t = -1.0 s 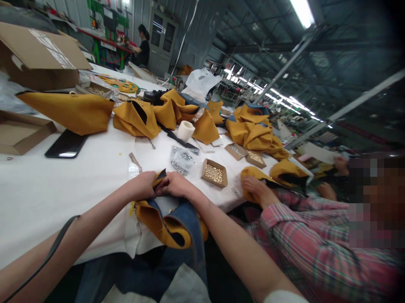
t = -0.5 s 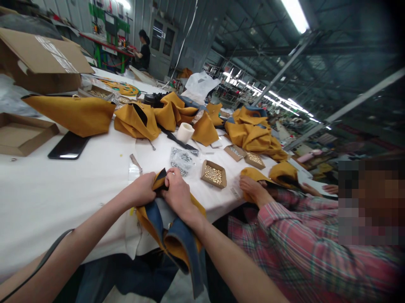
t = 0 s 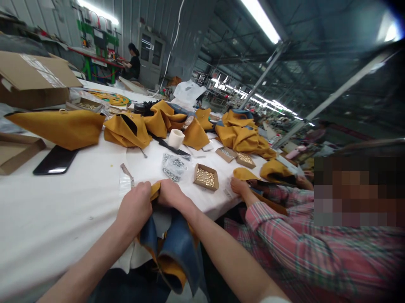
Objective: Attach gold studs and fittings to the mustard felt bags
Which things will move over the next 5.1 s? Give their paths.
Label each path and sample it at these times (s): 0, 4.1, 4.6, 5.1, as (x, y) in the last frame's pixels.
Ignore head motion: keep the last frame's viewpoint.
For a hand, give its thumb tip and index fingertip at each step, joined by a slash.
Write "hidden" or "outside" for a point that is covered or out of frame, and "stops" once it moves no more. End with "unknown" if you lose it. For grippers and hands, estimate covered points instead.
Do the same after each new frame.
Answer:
mustard felt bag with blue lining: (170, 244) hidden hidden (214, 261)

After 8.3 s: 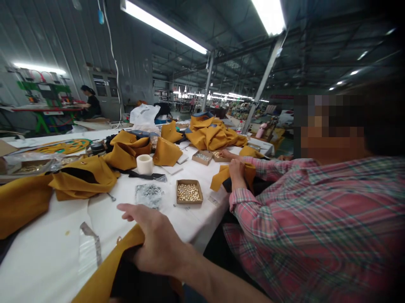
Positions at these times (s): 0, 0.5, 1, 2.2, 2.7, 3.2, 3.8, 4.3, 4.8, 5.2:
mustard felt bag with blue lining: (117, 269) (141, 244) (154, 244) (165, 279) (165, 285) (161, 281) (152, 277) (152, 273) (160, 265) (162, 263)
right hand: (126, 250)/(120, 212) (131, 229)/(138, 222) (148, 191)/(151, 189) (156, 184)/(155, 185) (156, 180)/(153, 183) (145, 236)/(140, 244) (145, 236)/(142, 240) (147, 235)/(143, 241) (149, 226)/(144, 233) (144, 231)/(139, 235)

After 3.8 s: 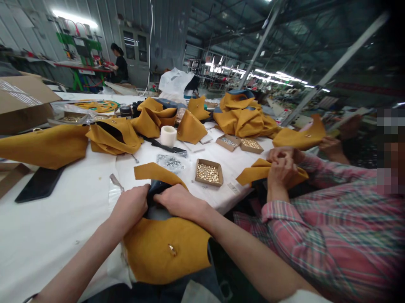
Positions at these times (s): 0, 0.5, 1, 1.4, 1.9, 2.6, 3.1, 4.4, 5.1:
mustard felt bag with blue lining: (166, 234) (166, 231) (172, 227) (174, 225) (174, 225) (176, 224) (178, 224) (178, 220) (188, 224)
left hand: (141, 195)/(147, 196) (149, 201)/(155, 198) (153, 201)/(153, 193) (153, 200)/(151, 192) (148, 198)/(149, 197) (153, 198)/(153, 194) (151, 199)/(153, 194) (155, 189)/(152, 191) (164, 200)/(162, 192)
right hand: (163, 200)/(160, 203) (165, 199)/(161, 203) (167, 193)/(162, 197) (161, 195)/(157, 197) (154, 184)/(153, 185) (162, 191)/(161, 192) (165, 192)/(163, 196) (161, 190)/(160, 186) unknown

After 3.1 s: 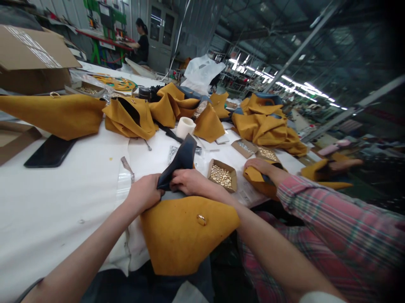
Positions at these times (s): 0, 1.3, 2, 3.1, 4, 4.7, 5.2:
mustard felt bag with blue lining: (185, 223) (184, 219) (200, 228) (220, 293) (195, 240) (207, 229) (212, 259)
left hand: (159, 192)/(162, 187) (165, 182)/(161, 183) (177, 197)/(174, 188) unknown
right hand: (175, 188)/(172, 191) (171, 184)/(170, 180) unknown

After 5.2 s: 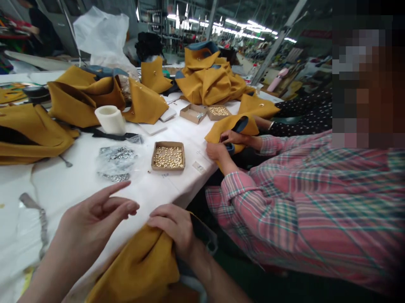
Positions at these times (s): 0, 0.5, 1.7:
mustard felt bag with blue lining: (140, 269) outside outside
small gold stud: hidden (133, 256) (103, 273)
right hand: (154, 228)/(146, 226) (147, 269)/(132, 269) (132, 283)/(108, 288)

